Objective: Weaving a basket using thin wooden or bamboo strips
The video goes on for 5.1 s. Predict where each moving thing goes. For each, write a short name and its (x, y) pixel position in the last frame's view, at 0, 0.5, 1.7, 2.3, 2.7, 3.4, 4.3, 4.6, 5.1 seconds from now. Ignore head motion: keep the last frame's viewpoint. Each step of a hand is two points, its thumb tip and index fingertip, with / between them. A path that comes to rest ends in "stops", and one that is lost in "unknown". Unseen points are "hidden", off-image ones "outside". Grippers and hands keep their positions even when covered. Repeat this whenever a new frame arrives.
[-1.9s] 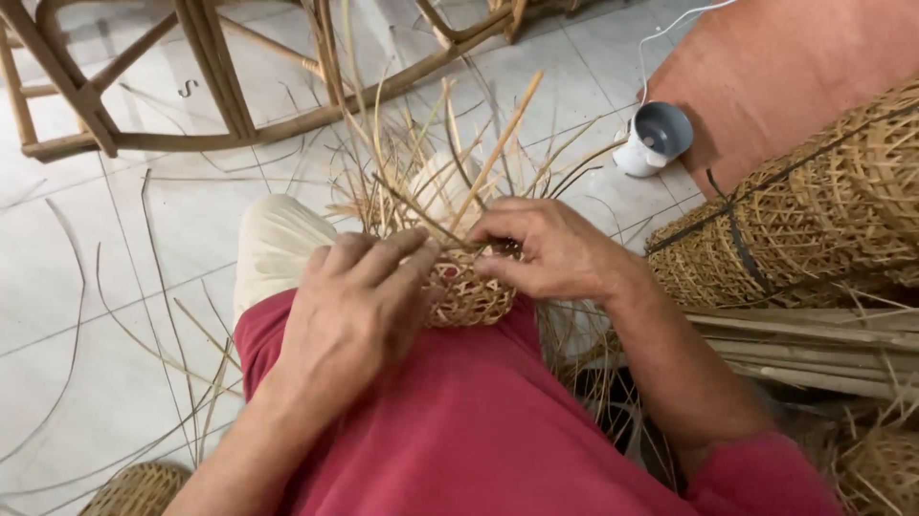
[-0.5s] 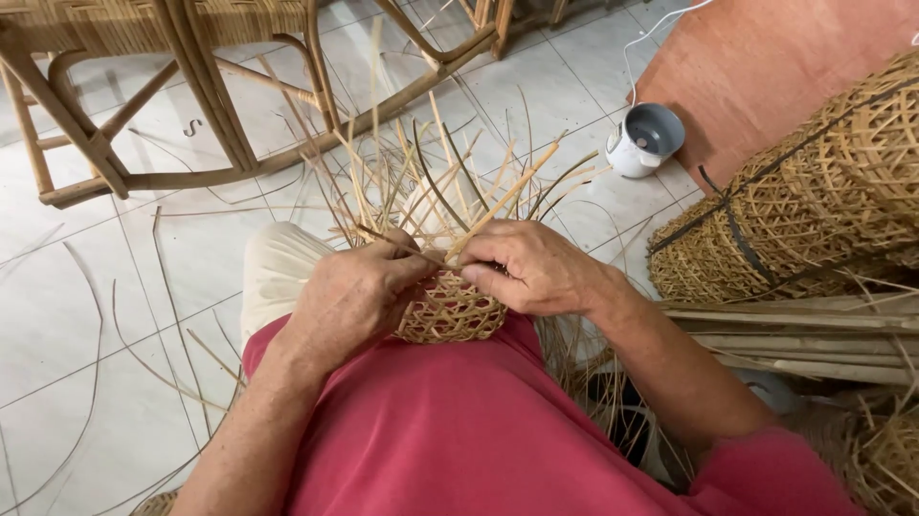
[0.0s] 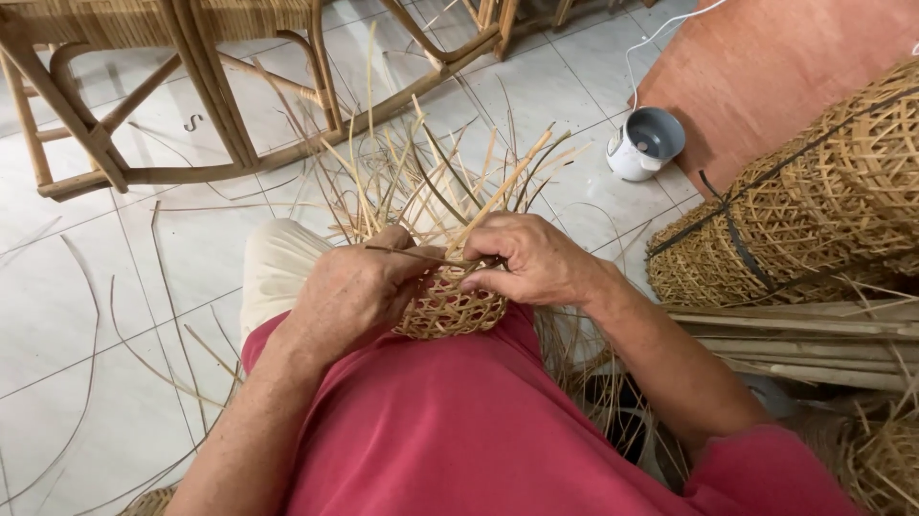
right hand: (463, 279)/(465, 271) (460, 272)/(446, 261) (454, 254)/(470, 268) (453, 248)/(467, 266) (458, 272)/(466, 268) (455, 271)/(465, 262) (501, 277)/(479, 256) (457, 267)/(433, 243) (454, 263)/(441, 268)

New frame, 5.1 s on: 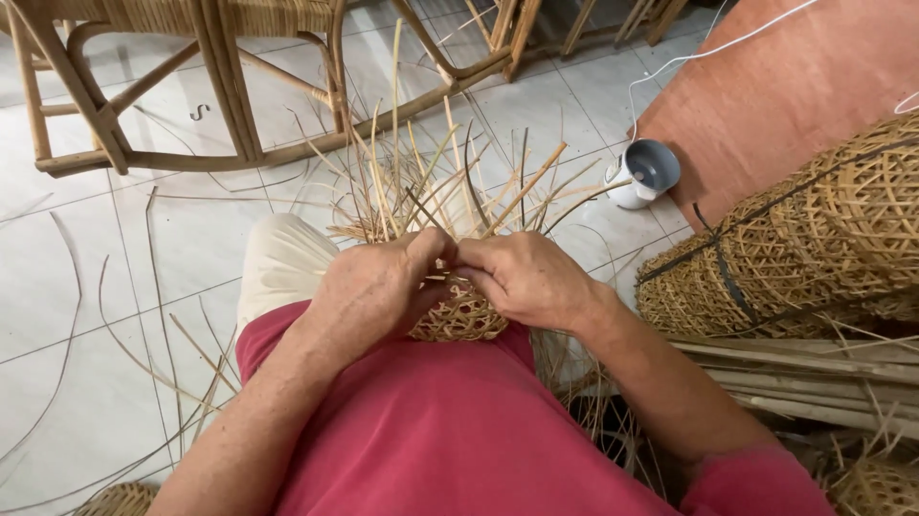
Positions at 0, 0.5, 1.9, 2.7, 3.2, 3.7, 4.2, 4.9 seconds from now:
small unfinished woven bamboo basket: (455, 295) (450, 291) (457, 293) (465, 291) (468, 294) (467, 295) (467, 292) (476, 284)
left hand: (446, 287)/(440, 260) (383, 302)/(410, 274) (396, 277)/(403, 266) (457, 236)/(451, 209) (456, 264)/(454, 259) (460, 266)/(461, 259) (451, 254)/(450, 247) (457, 267)/(464, 240)
right hand: (465, 268)/(452, 272) (468, 265)/(453, 268) (473, 266)/(462, 275) (461, 300)/(463, 267) (472, 274)/(458, 249) (476, 281)/(465, 254) (485, 276)/(470, 243) (507, 264)/(493, 239)

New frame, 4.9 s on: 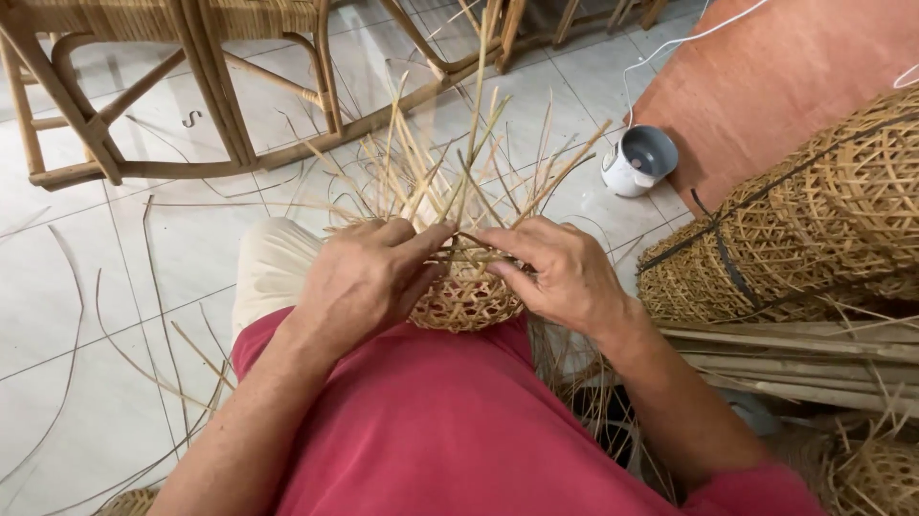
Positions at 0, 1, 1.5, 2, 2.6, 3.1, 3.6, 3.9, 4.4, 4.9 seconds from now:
left hand: (441, 265)/(447, 238) (447, 269)/(436, 260) (446, 264)/(452, 256) (440, 263)/(447, 263) (438, 259)/(454, 243) (440, 266)/(445, 263) (434, 274)/(446, 267) (433, 271)/(451, 260) (435, 278)/(450, 268) (443, 282)/(456, 272)
right hand: (494, 260)/(478, 236) (474, 269)/(472, 259) (456, 272)/(460, 257) (467, 254)/(466, 252) (450, 255)/(456, 243) (467, 236)/(465, 259) (469, 236)/(459, 246) (472, 233)/(461, 245) (475, 240)/(465, 250) (464, 251)/(460, 246)

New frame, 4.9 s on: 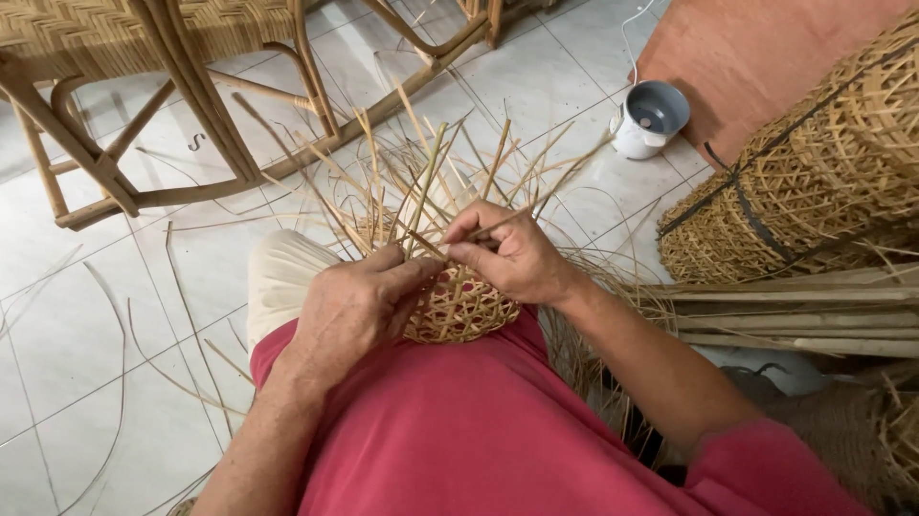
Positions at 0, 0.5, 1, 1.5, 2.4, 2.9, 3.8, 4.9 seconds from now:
small unfinished woven bamboo basket: (458, 294) (452, 288) (445, 290) (454, 284) (443, 289) stops
left hand: (428, 282)/(441, 270) (415, 281)/(423, 276) (414, 278)/(436, 270) (416, 282)/(433, 262) (427, 283)/(434, 261) (434, 274)/(438, 272) (397, 305)/(392, 295) (386, 259)/(375, 273)
right hand: (449, 247)/(444, 242) (478, 231)/(481, 185) (453, 287)/(427, 250) (518, 245)/(510, 235) (468, 280)/(470, 253) (472, 263)/(452, 262) (458, 264)/(435, 260) (450, 271)/(436, 275)

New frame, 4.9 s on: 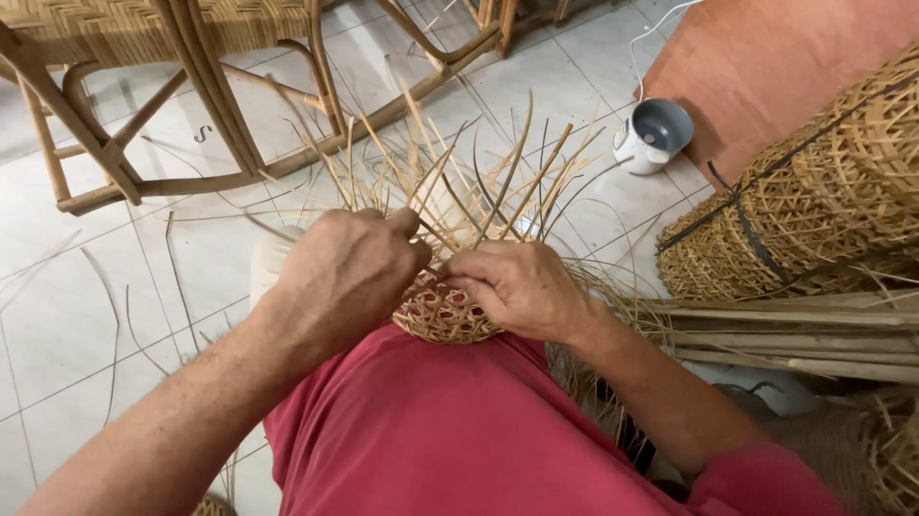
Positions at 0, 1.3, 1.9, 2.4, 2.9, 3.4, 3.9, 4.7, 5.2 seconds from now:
left hand: (396, 258)/(384, 271) (345, 375)/(345, 362) (314, 357)/(327, 338) (326, 305)/(329, 306) (416, 292)/(427, 278) (432, 262)/(450, 265) (433, 270)/(445, 267) (442, 263)/(454, 253) (455, 269)/(464, 253)
right hand: (457, 273)/(443, 276) (461, 280)/(449, 273) (458, 289)/(446, 285) (460, 288)/(440, 282) (463, 269)/(453, 268) (459, 259)/(453, 273) (464, 263)/(462, 270) (480, 258)/(458, 263) (465, 266)/(454, 267)

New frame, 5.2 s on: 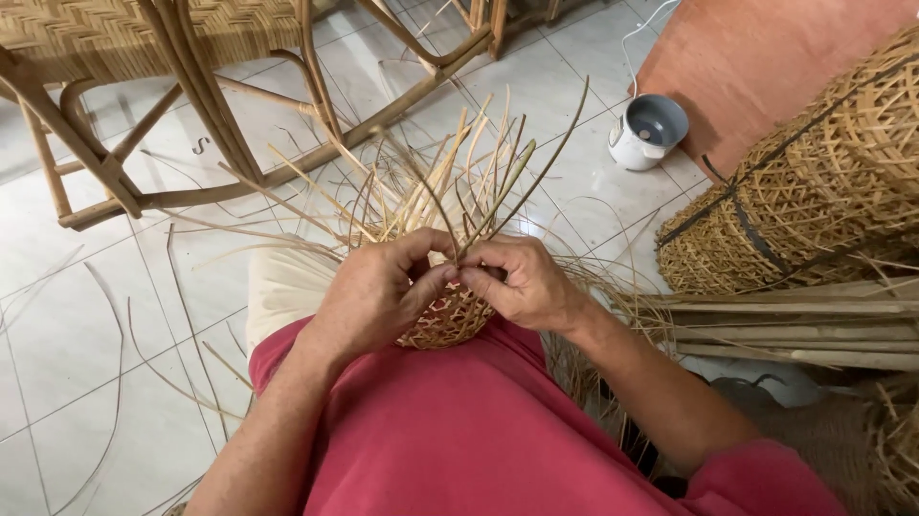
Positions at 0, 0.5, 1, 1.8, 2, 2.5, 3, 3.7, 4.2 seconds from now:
left hand: (448, 272)/(457, 255) (444, 277)/(435, 287) (431, 284)/(432, 277) (415, 286)/(426, 271) (419, 281)/(431, 271) (431, 288)/(444, 275) (405, 305)/(400, 290) (399, 256)/(397, 259) (412, 272)/(407, 266)
right hand: (458, 268)/(448, 270) (450, 276)/(435, 271) (453, 263)/(452, 267) (507, 270)/(494, 243) (495, 281)/(479, 258) (460, 281)/(441, 250) (462, 279)/(444, 255) (452, 273)/(442, 275) (450, 275)/(441, 293)

